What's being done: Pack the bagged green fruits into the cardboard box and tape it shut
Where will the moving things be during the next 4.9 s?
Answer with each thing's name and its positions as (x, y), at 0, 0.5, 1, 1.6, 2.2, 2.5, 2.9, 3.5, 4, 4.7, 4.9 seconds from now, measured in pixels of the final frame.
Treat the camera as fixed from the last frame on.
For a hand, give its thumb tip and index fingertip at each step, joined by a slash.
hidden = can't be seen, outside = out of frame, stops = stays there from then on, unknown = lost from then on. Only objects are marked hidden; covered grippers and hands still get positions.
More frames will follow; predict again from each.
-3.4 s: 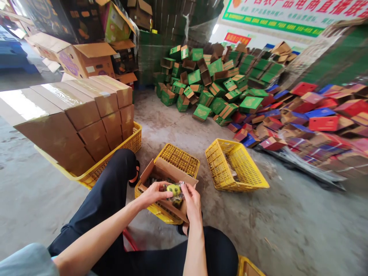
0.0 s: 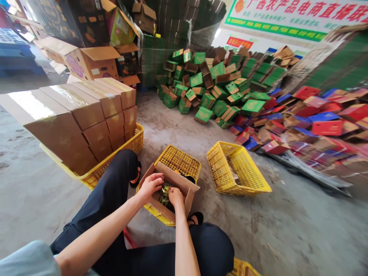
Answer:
bagged green fruit: (166, 189) (166, 184) (171, 189) (171, 191) (176, 189) (176, 188) (177, 188) (174, 188) (172, 186) (170, 187) (170, 189)
left hand: (165, 179)/(163, 175) (170, 188)/(168, 176) (174, 192)/(175, 187) (170, 183)/(171, 191) (172, 187)/(166, 189) (171, 186)/(166, 188) (171, 185)/(167, 188) (172, 189)/(168, 176) (169, 182)/(167, 180) (170, 187)/(169, 181) (166, 184)/(166, 177)
right hand: (170, 190)/(165, 189) (177, 188)/(173, 184) (177, 185)/(176, 181) (178, 186)/(175, 186) (185, 183)/(181, 184) (186, 183)/(182, 183) (187, 183)/(183, 184) (184, 184)/(180, 181) (186, 184)/(183, 177) (177, 188)/(179, 178) (177, 187)/(178, 182)

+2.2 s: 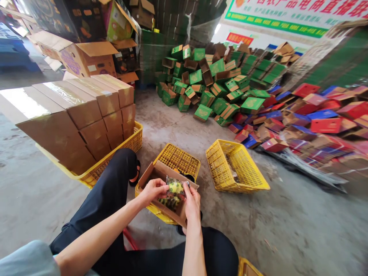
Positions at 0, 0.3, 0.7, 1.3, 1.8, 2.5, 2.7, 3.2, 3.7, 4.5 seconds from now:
left hand: (171, 186)/(165, 188) (170, 185)/(165, 187) (171, 185)/(166, 188) (171, 188)/(168, 175) (169, 182)/(166, 179) (170, 187)/(169, 180) (165, 183)/(165, 176) unknown
right hand: (184, 182)/(181, 184) (185, 182)/(182, 182) (187, 182)/(182, 184) (184, 183)/(179, 180) (186, 183)/(183, 176) (176, 188)/(178, 177) (177, 187)/(177, 181) (178, 192)/(176, 186) (176, 193)/(174, 187) (179, 185)/(179, 184)

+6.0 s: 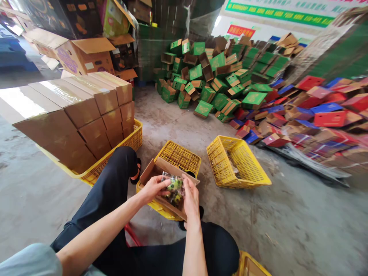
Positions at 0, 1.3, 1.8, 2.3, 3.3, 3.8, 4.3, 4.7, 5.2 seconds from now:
left hand: (171, 182)/(172, 180) (168, 188)/(172, 176) (158, 179)/(162, 171) (171, 179)/(171, 176) (163, 182)/(164, 177) unknown
right hand: (186, 179)/(181, 176) (187, 178)/(179, 175) (177, 186)/(178, 179) (180, 184)/(178, 179) (181, 188)/(177, 183) (178, 190)/(175, 186) (177, 192)/(175, 186) (176, 193)/(175, 186) (174, 193)/(175, 186)

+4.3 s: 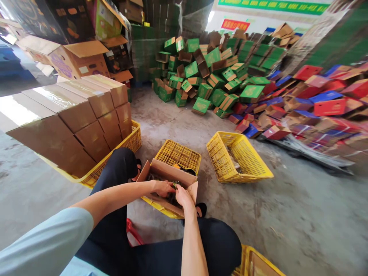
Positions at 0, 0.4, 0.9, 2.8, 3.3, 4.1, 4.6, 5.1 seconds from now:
small brown cardboard box: (168, 189) (168, 189) (168, 189) (169, 177) (170, 175) (170, 177) stops
bagged green fruit: (174, 186) (172, 186) (172, 187) (175, 177) stops
left hand: (167, 195)/(172, 193) (160, 195)/(164, 194) (159, 187)/(166, 186) (148, 155)/(150, 158) (154, 163)/(155, 155) (154, 167)/(158, 159) (155, 169)/(159, 160) (157, 171)/(160, 163)
right hand: (178, 190)/(175, 184) (177, 192)/(176, 184) (174, 191)/(175, 185) (194, 190)/(195, 190) unknown

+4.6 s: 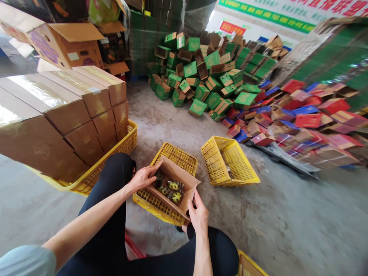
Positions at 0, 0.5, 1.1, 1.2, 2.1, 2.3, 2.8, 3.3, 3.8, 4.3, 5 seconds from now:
left hand: (155, 177)/(159, 168) (156, 180)/(159, 170) (156, 182)/(160, 172) (156, 183)/(160, 172) (157, 184)/(161, 172) (157, 184)/(161, 172) (156, 186)/(161, 175) (154, 185)/(161, 177) (153, 185)/(158, 182) stops
right hand: (190, 199)/(195, 190) (190, 199)/(195, 189) (190, 199)/(194, 189) (189, 199)/(194, 189) (187, 198)/(191, 188) (186, 197)/(191, 187) (183, 195)/(187, 186) (182, 196)/(185, 186) (182, 196)/(186, 186) (181, 196)/(183, 185) (180, 196)/(183, 186)

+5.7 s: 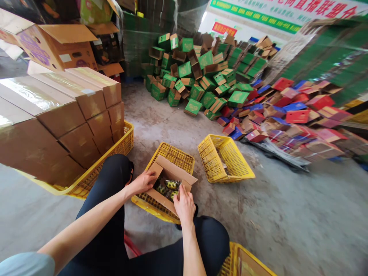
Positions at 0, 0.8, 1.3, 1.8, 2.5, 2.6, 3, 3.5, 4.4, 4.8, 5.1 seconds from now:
left hand: (150, 185)/(157, 180) (150, 185)/(157, 181) (153, 186)/(157, 181) (156, 201)/(159, 180) (155, 196)/(153, 188) (155, 194)/(151, 189) (150, 196)/(149, 188) (152, 186)/(150, 183) (148, 178)/(152, 167) stops
right hand: (178, 195)/(180, 184) (177, 195)/(179, 185) (175, 193)/(178, 186) (174, 195)/(177, 188) (183, 198)/(179, 199) (184, 198)/(179, 202) (184, 204)/(181, 201) (182, 208)/(181, 201) (186, 201)/(187, 193) stops

